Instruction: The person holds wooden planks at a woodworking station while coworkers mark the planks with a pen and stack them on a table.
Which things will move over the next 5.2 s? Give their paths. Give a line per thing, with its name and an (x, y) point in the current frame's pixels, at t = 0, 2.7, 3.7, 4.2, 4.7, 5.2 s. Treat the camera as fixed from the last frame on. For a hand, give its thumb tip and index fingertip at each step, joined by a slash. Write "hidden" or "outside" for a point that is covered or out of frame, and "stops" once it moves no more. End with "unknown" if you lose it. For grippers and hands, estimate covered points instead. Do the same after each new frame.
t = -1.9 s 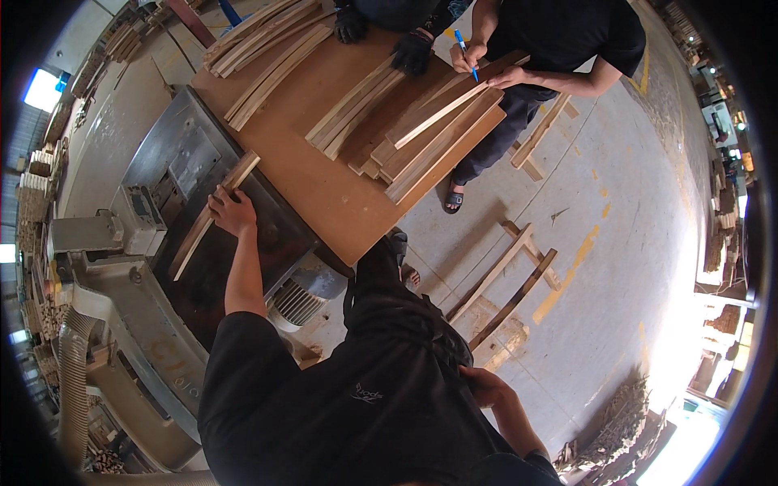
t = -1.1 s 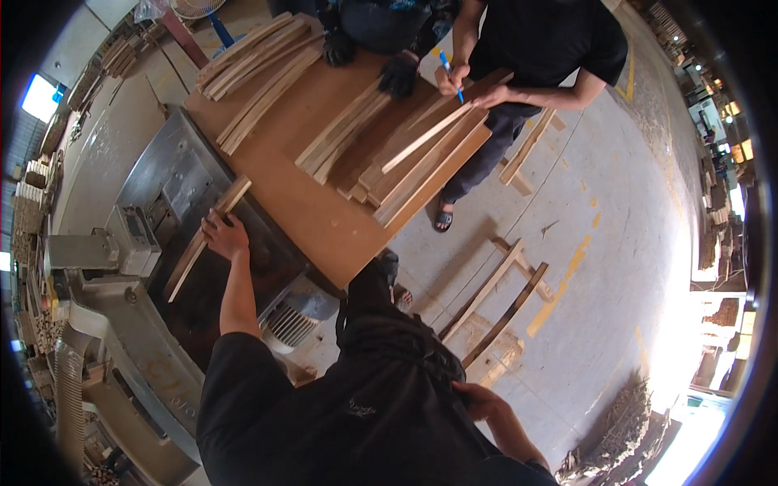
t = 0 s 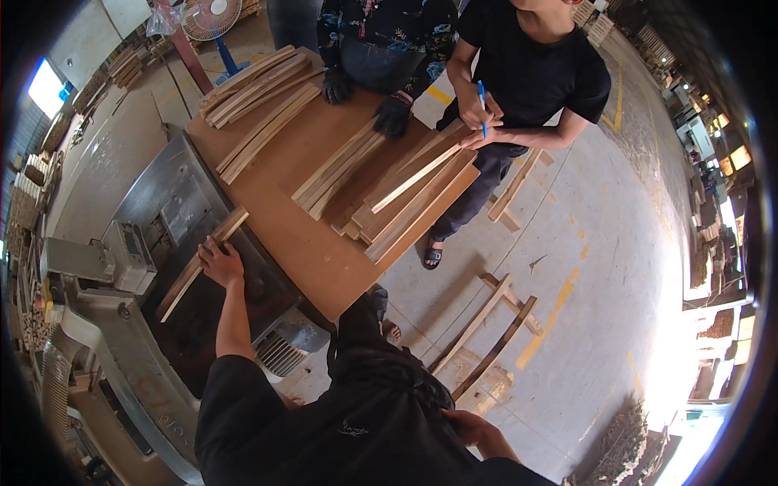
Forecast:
curved wooden plank: (199, 261) (211, 281) (209, 272) stops
left hand: (224, 243)/(208, 237) (235, 244)/(220, 230) (242, 239)/(232, 231) stops

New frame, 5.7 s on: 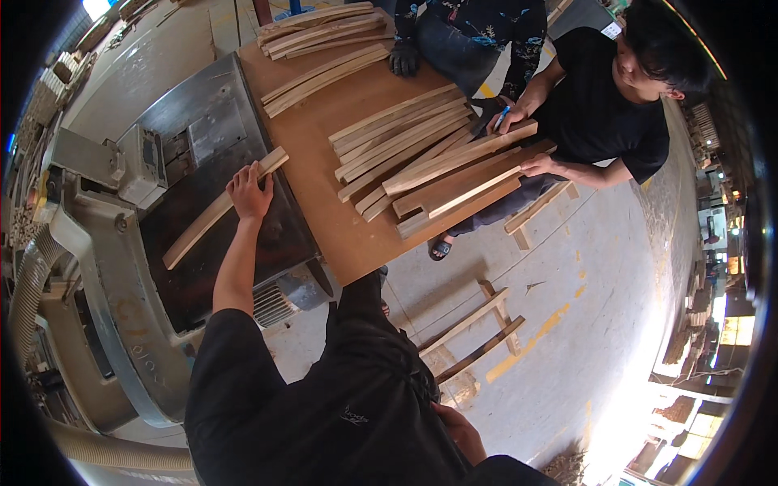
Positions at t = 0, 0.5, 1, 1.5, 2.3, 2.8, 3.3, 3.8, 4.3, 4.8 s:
right hand: (429, 404)/(416, 410) (429, 400)/(416, 407) (437, 365)/(428, 380) (417, 269)/(404, 263) (414, 250)/(415, 255) (410, 248)/(409, 255) stops

